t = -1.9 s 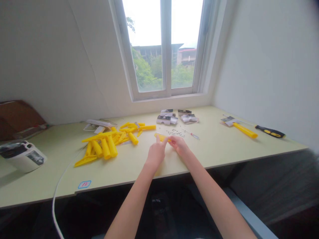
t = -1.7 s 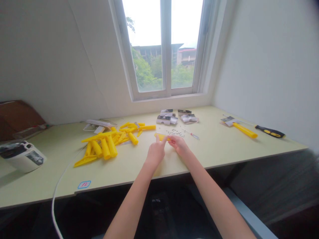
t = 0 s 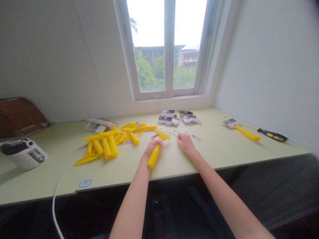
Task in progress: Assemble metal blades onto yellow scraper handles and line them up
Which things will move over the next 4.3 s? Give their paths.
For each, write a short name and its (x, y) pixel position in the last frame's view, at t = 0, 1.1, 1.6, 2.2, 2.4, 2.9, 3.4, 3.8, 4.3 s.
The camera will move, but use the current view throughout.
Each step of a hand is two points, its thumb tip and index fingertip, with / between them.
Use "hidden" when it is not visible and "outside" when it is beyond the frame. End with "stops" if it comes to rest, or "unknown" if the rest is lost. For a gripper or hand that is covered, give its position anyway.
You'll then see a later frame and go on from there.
small clear-handled screwdriver: (193, 137) (193, 137) (193, 137) (193, 137) (193, 137) (194, 135) (193, 132) (189, 130) (177, 133)
right hand: (180, 139)/(177, 139) (163, 133)/(163, 134) (164, 133)/(162, 133) (166, 133)/(163, 131) (179, 132)/(177, 130) (194, 135)/(195, 136) (195, 132)/(194, 134) (190, 130)/(188, 130) (180, 134)/(177, 134)

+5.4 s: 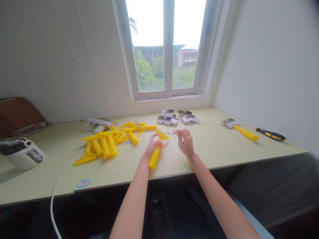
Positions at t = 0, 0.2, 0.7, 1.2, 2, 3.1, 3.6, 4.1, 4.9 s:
right hand: (179, 134)/(175, 134) (178, 134)/(174, 134) (177, 134)/(177, 133) (181, 132)/(179, 128) (181, 132)/(180, 131) stops

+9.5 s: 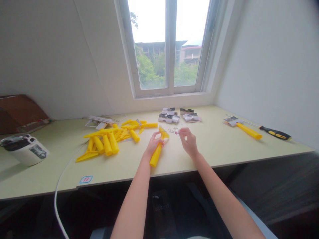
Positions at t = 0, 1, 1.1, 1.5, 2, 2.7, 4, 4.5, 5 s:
small clear-handled screwdriver: (176, 132) (176, 133) (176, 132) (176, 132) (176, 133) (192, 134) hidden hidden (193, 135)
right hand: (181, 132)/(180, 133) (181, 133)/(180, 132) (181, 132)/(180, 133) (180, 133)/(179, 132) (180, 132)/(179, 133) (194, 135)/(194, 136) (188, 131)/(185, 130) (187, 127)/(186, 127) (167, 134)/(168, 134)

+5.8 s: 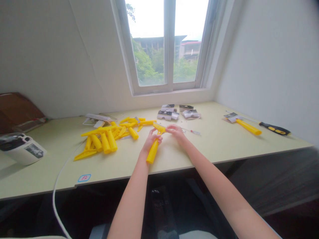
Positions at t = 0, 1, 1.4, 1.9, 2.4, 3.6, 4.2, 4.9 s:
right hand: (165, 129)/(166, 130) (175, 137)/(173, 138) (178, 143)/(178, 143) (177, 140)/(176, 142) (167, 129)/(167, 131) (167, 132)/(167, 132) (185, 127)/(183, 127) (195, 130)/(194, 131)

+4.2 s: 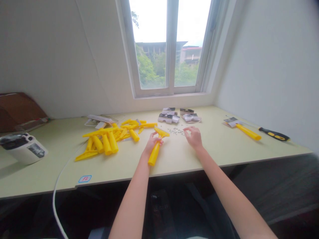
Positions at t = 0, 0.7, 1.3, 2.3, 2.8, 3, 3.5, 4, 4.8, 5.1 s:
small clear-handled screwdriver: (193, 134) (194, 133) (194, 131) (191, 131) (182, 132) (181, 132) (180, 133) (178, 129) (179, 129) (180, 131)
right hand: (186, 130)/(183, 130) (195, 134)/(194, 134) (196, 130)/(194, 130) (193, 131)/(193, 130) (185, 130)/(184, 130) (184, 131)/(182, 131) (183, 132)/(182, 132) (181, 127)/(179, 123) (184, 130)/(182, 124) (184, 129)/(182, 129)

